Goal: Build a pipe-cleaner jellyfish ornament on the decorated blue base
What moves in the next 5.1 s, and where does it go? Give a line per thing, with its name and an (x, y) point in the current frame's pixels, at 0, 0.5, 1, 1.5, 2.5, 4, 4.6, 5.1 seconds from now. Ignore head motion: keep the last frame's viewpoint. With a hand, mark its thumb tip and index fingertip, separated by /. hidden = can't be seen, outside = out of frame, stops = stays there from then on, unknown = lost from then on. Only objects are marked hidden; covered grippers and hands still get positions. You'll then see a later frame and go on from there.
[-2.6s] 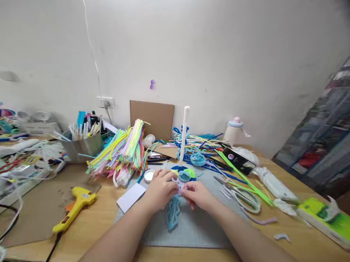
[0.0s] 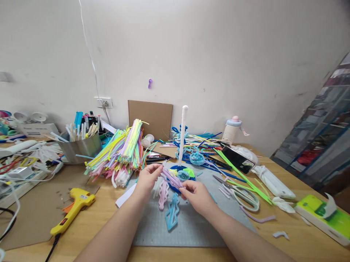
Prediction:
left hand: (165, 167)/(164, 168) (165, 169)/(164, 169) (164, 170)/(163, 170) (164, 169)/(162, 170) (162, 168)/(162, 169) (177, 182)/(177, 182) stops
right hand: (180, 188)/(180, 193) (181, 183)/(183, 191) (181, 181)/(184, 190) (181, 182)/(182, 190) (180, 183)/(181, 190) (179, 187)/(177, 186) (181, 185)/(181, 188) (181, 186)/(182, 190)

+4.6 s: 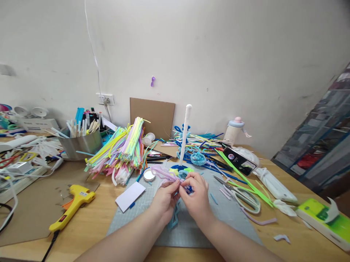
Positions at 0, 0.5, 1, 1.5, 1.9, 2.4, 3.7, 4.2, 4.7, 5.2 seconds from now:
lavender wavy pipe-cleaner tentacle: (169, 177) (171, 177) (184, 186) (186, 185) (185, 187) (183, 184) (179, 196) stops
left hand: (181, 181)/(178, 181) (182, 181)/(180, 183) (193, 195)/(189, 197) (189, 195)/(184, 198) (186, 195)/(180, 198) (185, 191)/(180, 195) (179, 203)/(171, 204) (180, 201)/(172, 204) (181, 203)/(173, 206) (181, 201)/(177, 205)
right hand: (182, 185)/(182, 188) (182, 186)/(184, 190) (189, 175)/(187, 176) (190, 174)/(188, 173) (188, 182)/(185, 182) (187, 178)/(186, 179) (187, 198)/(183, 196) (181, 195)/(179, 196) (181, 199)/(180, 201) (182, 196)/(182, 200)

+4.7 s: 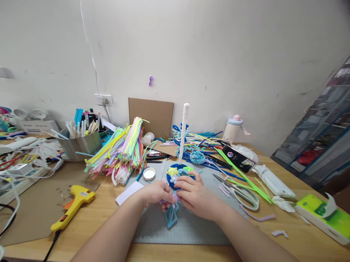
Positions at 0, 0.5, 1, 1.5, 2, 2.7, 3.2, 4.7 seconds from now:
lavender wavy pipe-cleaner tentacle: (175, 195) (176, 193) (176, 187) (182, 177) (181, 178) (180, 179) (179, 179) (178, 173)
left hand: (179, 201)/(172, 204) (180, 199)/(176, 203) (181, 190)/(175, 196) (183, 185)/(182, 191) (183, 183)/(182, 187) (182, 184)/(182, 188) (184, 187)/(182, 191) (183, 184)/(185, 190)
right hand: (179, 197)/(178, 199) (180, 194)/(181, 198) (184, 188)/(178, 186) (180, 180)/(181, 183) (180, 181)/(180, 184) (180, 182)/(181, 183) (180, 181)/(182, 184) (182, 177)/(181, 187)

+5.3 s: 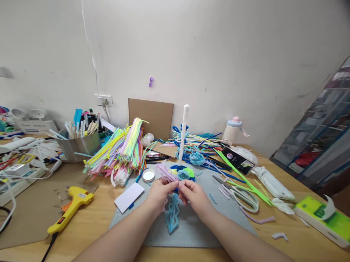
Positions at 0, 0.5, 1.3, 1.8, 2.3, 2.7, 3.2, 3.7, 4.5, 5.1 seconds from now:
lavender wavy pipe-cleaner tentacle: (171, 178) (173, 178) (181, 183) (203, 229) (206, 225) (207, 225) (211, 225) stops
left hand: (180, 183)/(177, 186) (167, 169)/(169, 169) (173, 181)/(169, 179) (190, 243)/(200, 236) outside/(219, 233) outside/(220, 234) (209, 224)/(207, 227) (208, 224)/(210, 230) stops
right hand: (178, 183)/(178, 191) (179, 183)/(181, 194) (193, 182)/(198, 190) (215, 223)/(221, 231) (214, 220)/(217, 226) (213, 220)/(216, 222) (215, 220)/(216, 223) (216, 219)/(217, 224) (217, 217)/(217, 220) (215, 221)/(212, 224)

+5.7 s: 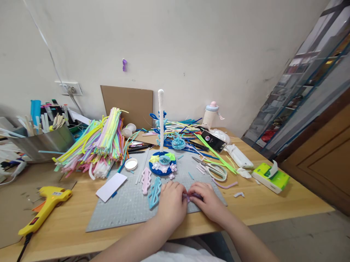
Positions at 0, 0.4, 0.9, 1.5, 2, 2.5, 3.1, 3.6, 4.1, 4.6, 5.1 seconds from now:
lavender wavy pipe-cleaner tentacle: (187, 197) (188, 198) (188, 197) (187, 199) (187, 200) (187, 201) (187, 201) (186, 200) (178, 204) (178, 206) (169, 182)
left hand: (185, 198)/(186, 197) (186, 196)/(187, 197) (187, 198)/(188, 197) (186, 199)/(188, 200) (187, 198)/(189, 200) (186, 199)/(188, 200) (186, 199)/(191, 201) (185, 197)/(189, 199) (172, 209)/(168, 205) (171, 211)/(167, 208) (159, 164)/(158, 164)
right hand: (190, 196)/(188, 198) (190, 196)/(190, 195) (190, 197)/(190, 195) (191, 197)/(189, 197) (190, 195)/(187, 195) (190, 192)/(187, 191) (191, 192)/(187, 191) (192, 195)/(189, 198) (190, 195)/(190, 197) (192, 197)/(191, 201) (173, 190)/(170, 186)

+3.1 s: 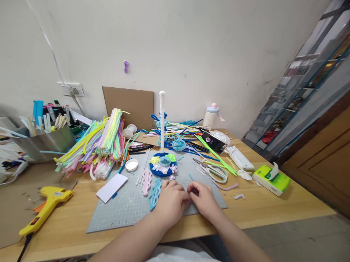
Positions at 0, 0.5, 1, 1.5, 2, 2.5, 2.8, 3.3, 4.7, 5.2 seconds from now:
lavender wavy pipe-cleaner tentacle: (188, 202) (186, 202) (178, 205) (179, 207) (169, 183) (160, 155) (159, 161) (161, 162) stops
left hand: (187, 200)/(191, 203) (185, 198)/(190, 200) (172, 210)/(168, 206) (172, 212)/(167, 209) (160, 165)/(159, 165) (159, 164)/(155, 164) (160, 170)/(159, 175) (162, 171)/(161, 175) (162, 170)/(162, 177) (162, 171)/(162, 178)
right hand: (192, 193)/(187, 193) (192, 196)/(189, 199) (191, 197)/(190, 199) (192, 198)/(191, 202) (174, 191)/(171, 187) (157, 164)/(156, 166) (157, 168)/(158, 174) (157, 167)/(160, 171) (161, 167)/(164, 169) (163, 170)/(163, 168)

